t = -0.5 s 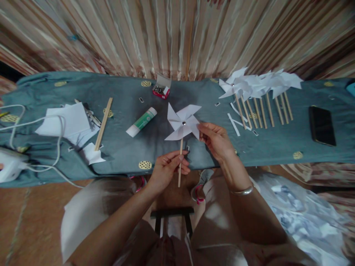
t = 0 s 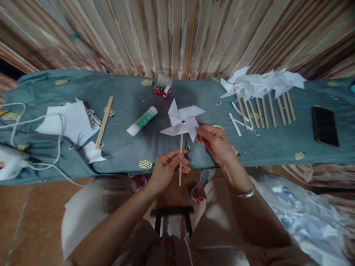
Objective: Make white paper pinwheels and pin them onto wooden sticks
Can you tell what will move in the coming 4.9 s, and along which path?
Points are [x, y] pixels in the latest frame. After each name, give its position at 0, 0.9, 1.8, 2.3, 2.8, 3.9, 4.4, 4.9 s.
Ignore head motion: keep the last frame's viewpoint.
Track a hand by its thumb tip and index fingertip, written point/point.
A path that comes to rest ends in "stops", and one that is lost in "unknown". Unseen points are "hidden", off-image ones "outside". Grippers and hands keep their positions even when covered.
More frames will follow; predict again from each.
right hand: [195, 129]/[196, 134] [188, 136]/[190, 140] [208, 122]/[208, 130] [204, 119]/[205, 121] [199, 119]/[201, 121] [196, 127]/[198, 127] [193, 129]/[196, 130] [190, 132]/[193, 132]

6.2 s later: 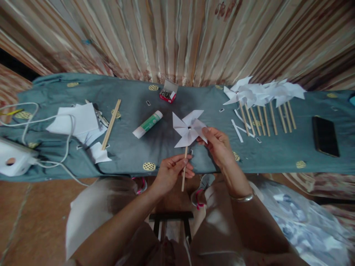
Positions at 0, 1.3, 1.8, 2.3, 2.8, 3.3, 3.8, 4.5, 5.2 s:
white paper pinwheel on a wooden stick: [189, 130] [192, 132] [191, 131] [190, 131] [192, 130] [196, 124] [195, 115] [237, 77] [227, 93]
left hand: [193, 158]/[192, 158] [195, 161]/[194, 160] [194, 160]/[194, 160] [195, 159]/[194, 159] [196, 158]/[195, 158] [201, 154]/[199, 154] [204, 145]/[201, 148] [202, 150]/[199, 145] [200, 149]/[200, 146]
right hand: [201, 129]/[200, 134] [201, 128]/[203, 131] [199, 130]/[202, 133] [197, 132]/[204, 139] [197, 133]/[201, 137] [200, 132]/[200, 136] [195, 139]/[196, 140] [227, 106]/[229, 109] [230, 107]/[235, 108]

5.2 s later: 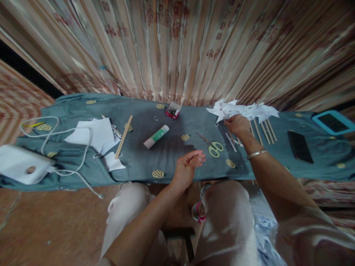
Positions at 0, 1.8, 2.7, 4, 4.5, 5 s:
square sheet of white paper: [101, 132] [101, 132] [101, 132] [96, 130] [96, 129] [155, 139]
right hand: [224, 123]/[228, 123] [188, 146]/[186, 148] [188, 147]/[186, 148] [187, 147]/[186, 148] [187, 148]/[186, 148] [190, 149]/[188, 148]

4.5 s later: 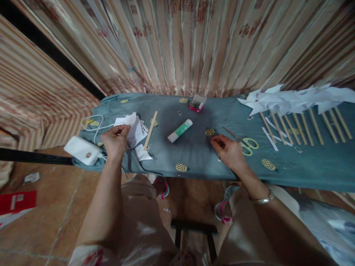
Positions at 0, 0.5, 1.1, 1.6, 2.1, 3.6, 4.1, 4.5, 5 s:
square sheet of white paper: [128, 123] [180, 132] [217, 153] [215, 151] [211, 150] [210, 147] stops
left hand: [129, 127]/[129, 128] [170, 139]/[170, 140] [218, 166]/[218, 167] [206, 160]/[209, 157] [202, 156]/[205, 149] [212, 176]/[214, 158] [212, 176]/[214, 157] [210, 175]/[213, 157] [209, 173]/[213, 156]
right hand: [212, 142]/[210, 143] [216, 143]/[213, 143] [221, 171]/[221, 164] [222, 158]/[220, 160] [216, 147]/[213, 149] [214, 145]/[213, 143] [224, 149]/[224, 151] stops

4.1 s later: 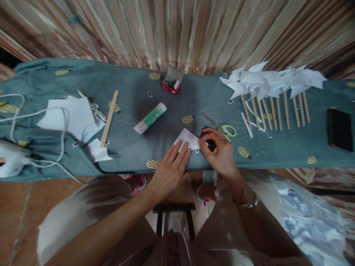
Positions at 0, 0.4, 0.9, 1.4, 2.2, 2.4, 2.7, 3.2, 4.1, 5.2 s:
square sheet of white paper: [186, 140] [187, 139] [187, 139] [187, 139] [187, 141] [186, 143] [187, 143] [191, 147] [194, 145] [186, 149]
left hand: [188, 170]/[190, 150] [186, 169]/[189, 149] [185, 167]/[189, 149] [186, 168]/[189, 148] [175, 168]/[179, 151] [166, 170]/[171, 155] [169, 166]/[171, 152] [181, 150]/[187, 135] [178, 159]/[190, 159] [177, 157]/[177, 159]
right hand: [201, 140]/[201, 143] [202, 140]/[201, 143] [201, 140]/[199, 143] [200, 140]/[199, 143] [204, 144]/[203, 140] [210, 145]/[204, 141] [205, 147]/[203, 140] [202, 153]/[202, 153] [212, 157]/[200, 149] [195, 148]/[193, 151]

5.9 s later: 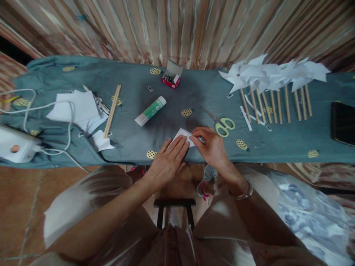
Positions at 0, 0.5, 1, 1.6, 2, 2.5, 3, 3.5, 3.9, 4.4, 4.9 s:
square sheet of white paper: [184, 137] [184, 137] [184, 137] [185, 137] [187, 137] [184, 139] [183, 141] [185, 141] [191, 135] [201, 120] [201, 119]
left hand: [183, 161]/[189, 144] [184, 161]/[190, 143] [184, 160]/[189, 143] [184, 160]/[189, 142] [184, 160]/[189, 142] [169, 164]/[175, 148] [163, 165]/[165, 147] [182, 142]/[178, 125] [192, 136]/[184, 116] [187, 116]/[189, 126] [195, 119]/[188, 121]
right hand: [191, 136]/[191, 140] [191, 134]/[193, 140] [190, 134]/[194, 140] [191, 133]/[193, 139] [190, 139]/[192, 136] [199, 139]/[198, 135] [202, 140]/[199, 132] [193, 141]/[193, 138] [204, 134]/[202, 135] [218, 129]/[217, 129] [225, 125]/[223, 120]

